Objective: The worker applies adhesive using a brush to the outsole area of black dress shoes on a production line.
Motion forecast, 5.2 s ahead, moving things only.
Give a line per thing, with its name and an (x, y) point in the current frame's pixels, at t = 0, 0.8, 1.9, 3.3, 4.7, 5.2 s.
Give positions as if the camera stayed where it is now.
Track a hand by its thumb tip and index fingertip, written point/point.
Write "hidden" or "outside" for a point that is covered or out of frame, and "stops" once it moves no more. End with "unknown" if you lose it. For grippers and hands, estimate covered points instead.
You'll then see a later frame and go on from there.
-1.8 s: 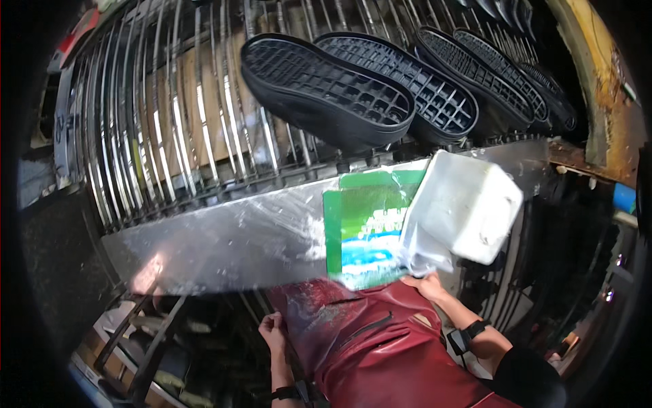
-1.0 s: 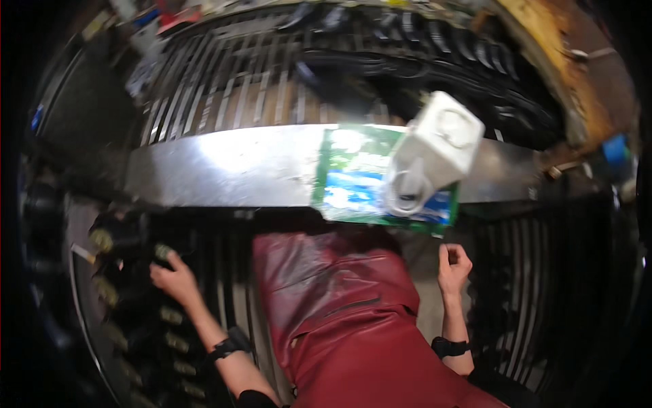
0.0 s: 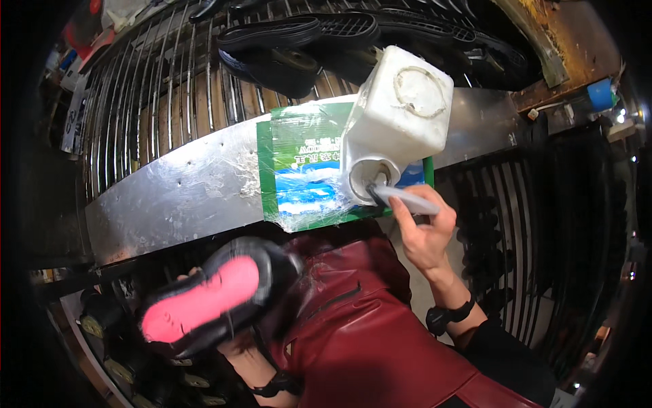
white-handled glue brush: (402, 199) (299, 233) (328, 350) (398, 190) (330, 288) (343, 299)
black shoe with pink underside: (216, 298) (250, 273) (253, 270) (206, 208) (251, 254) (245, 245)
left hand: (204, 301)/(193, 279) (239, 274)/(232, 265) (233, 265)/(227, 249) (222, 262)/(193, 211) (220, 268)/(236, 241) (229, 267)/(230, 246)
right hand: (394, 200)/(400, 199) (285, 234)/(283, 223) (321, 345)/(313, 340) (386, 185)/(385, 181) (318, 314)/(318, 304) (332, 330)/(308, 329)

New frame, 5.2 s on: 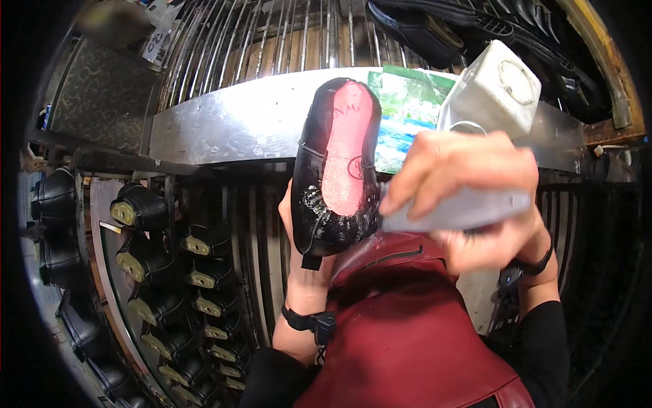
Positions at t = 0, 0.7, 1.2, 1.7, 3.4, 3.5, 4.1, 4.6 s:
white-handled glue brush: (448, 209) (437, 117) (462, 126) (486, 157) (405, 267) (413, 245) (417, 211) (414, 122)
black shoe with pink underside: (336, 168) (291, 57) (307, 35) stops
black shoe with pink underside: (207, 241) (207, 241) (207, 241) (223, 242) (334, 187) (335, 188) (338, 163) (318, 94)
left hand: (319, 179)/(326, 161) (282, 50)/(264, 46) (281, 95)/(271, 95) (206, 238)/(209, 239) (328, 179)/(318, 156) (330, 179)/(318, 155) (331, 157)/(314, 113) (322, 146)/(309, 93)
right hand: (440, 227)/(427, 211) (432, 117)/(434, 111) (474, 123)/(466, 121) (481, 152)/(485, 149) (398, 266)/(396, 253) (405, 252)/(403, 236) (405, 228)/(404, 204) (407, 132)/(405, 120)

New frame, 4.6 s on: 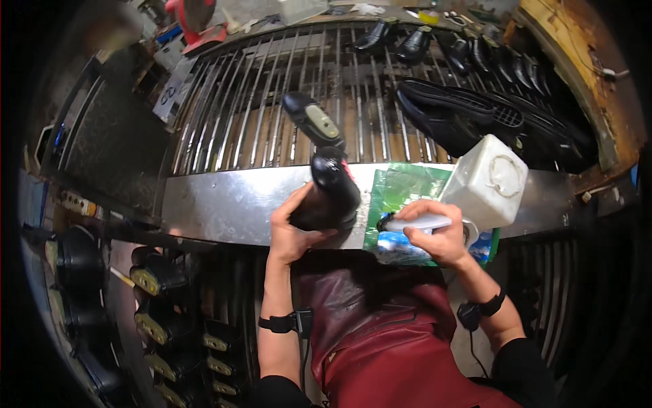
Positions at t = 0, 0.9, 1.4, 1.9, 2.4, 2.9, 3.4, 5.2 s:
white-handled glue brush: (415, 222) (449, 239) (407, 347) (418, 342) (439, 250) (403, 215) (430, 226) (411, 255)
black shoe with pink underside: (329, 192) (369, 287) (355, 279) (347, 272) (347, 263) (343, 280) (284, 129) (312, 122)
black shoe with pink underside: (158, 273) (158, 273) (158, 273) (158, 273) (158, 273) (158, 273) (158, 273) (338, 280)
left hand: (332, 237)/(320, 188) (349, 318)/(344, 278) (330, 288)/(340, 261) (313, 261)/(339, 254) (340, 273)/(339, 254) (329, 331)/(305, 287) (281, 114)/(261, 113) (328, 279)/(329, 272)
right hand: (408, 232)/(407, 220) (457, 229)/(450, 234) (392, 348)/(395, 342) (403, 348)/(405, 335) (436, 263)/(421, 248) (416, 208)/(408, 216) (436, 220)/(435, 226) (420, 247)/(414, 247)

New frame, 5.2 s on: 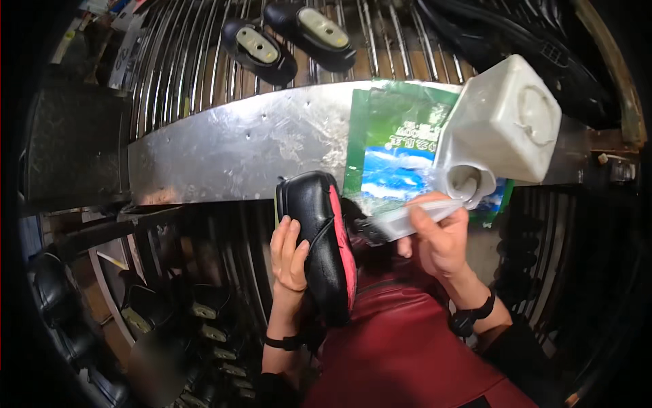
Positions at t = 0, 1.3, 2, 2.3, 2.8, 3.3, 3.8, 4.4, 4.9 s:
white-handled glue brush: (407, 219) (399, 290) (418, 306) (411, 183) (473, 200) (446, 252) (410, 294) (434, 337) (402, 339)
black shoe with pink underside: (319, 245) (322, 251) (314, 206) (285, 140) (331, 236) (344, 257) (322, 238) (318, 233) (321, 229)
left hand: (306, 245)/(305, 240) (307, 240)/(303, 226) (307, 209)/(278, 158) (292, 191)/(263, 135) (314, 277)/(299, 225) (317, 293)/(320, 237) (291, 251)/(305, 217) (326, 254)/(323, 231) (282, 238)/(300, 225)
right hand: (419, 210)/(412, 208) (389, 303)/(384, 293) (404, 320)/(398, 301) (406, 196)/(405, 177) (478, 193)/(469, 192) (451, 247)/(443, 246) (406, 305)/(408, 297) (419, 342)/(397, 345) (392, 345)/(387, 325)

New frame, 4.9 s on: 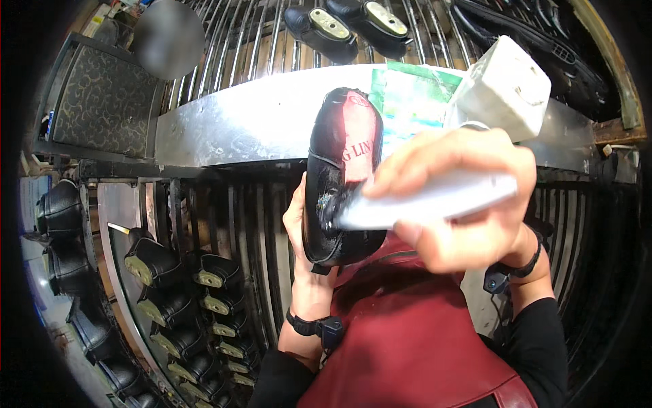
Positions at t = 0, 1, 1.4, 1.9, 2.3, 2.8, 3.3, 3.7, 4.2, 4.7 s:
white-handled glue brush: (420, 202) (441, 126) (469, 127) (491, 161) (473, 161) (397, 172) (393, 159) (408, 290) (427, 254) (421, 112)
black shoe with pink underside: (343, 175) (264, 37) (287, 36) stops
black shoe with pink underside: (153, 261) (153, 261) (153, 261) (169, 264) (252, 209) (338, 197) (335, 197) (342, 200) (348, 192) (328, 110)
left hand: (307, 180)/(325, 169) (259, 33)/(241, 37) (248, 76)/(228, 86) (145, 259)/(145, 258) (258, 226)/(250, 192) (324, 202)/(321, 188) (325, 196)/(323, 180) (328, 191)/(322, 168) (335, 176)/(322, 141) (331, 155)/(319, 93)
right hand: (411, 213)/(404, 179) (446, 121)/(441, 119) (481, 122)/(474, 121) (489, 156)/(490, 152) (470, 160)/(473, 157) (401, 166)/(395, 166) (389, 161)/(387, 163) (412, 296)/(398, 275) (417, 268)/(414, 247) (416, 133)/(402, 106)

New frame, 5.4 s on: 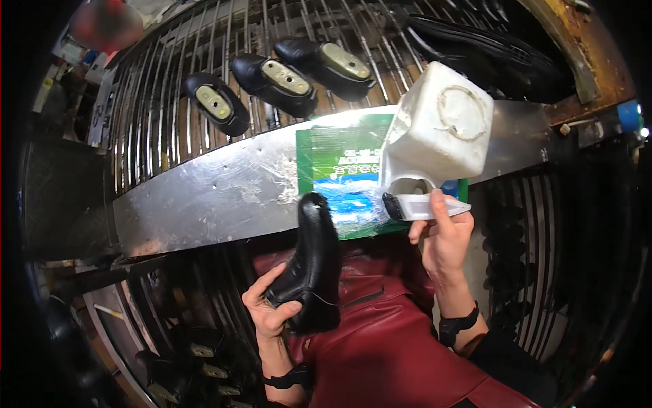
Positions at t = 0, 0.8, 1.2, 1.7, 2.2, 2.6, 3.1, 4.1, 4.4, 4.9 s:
white-handled glue brush: (425, 207) (367, 336) (371, 339) (327, 185) (370, 212) (386, 192) (429, 205) (319, 231) (311, 203) (354, 346)
black shoe with pink underside: (309, 267) (293, 273) (281, 262) (283, 245) (180, 119) (192, 119) stops
black shoe with pink underside: (208, 344) (208, 344) (208, 344) (208, 344) (208, 344) (208, 344) (218, 341) (280, 271) (276, 272) (284, 280)
left hand: (296, 304)/(281, 265) (264, 281)/(274, 253) (239, 265)/(263, 251) (244, 260)/(263, 234) (170, 110)/(156, 113) (203, 178)/(195, 184) (203, 328)/(204, 330) (276, 273)/(271, 269) (274, 272)/(270, 268) (274, 267)/(267, 257)
right hand: (436, 193)/(424, 199) (357, 337)/(359, 329) (364, 347)/(355, 338) (331, 178)/(320, 185) (385, 199)/(379, 208) (410, 183)/(398, 184) (436, 196)/(432, 190) (311, 229)/(311, 224) (302, 195)/(305, 198) (347, 351)/(342, 339)

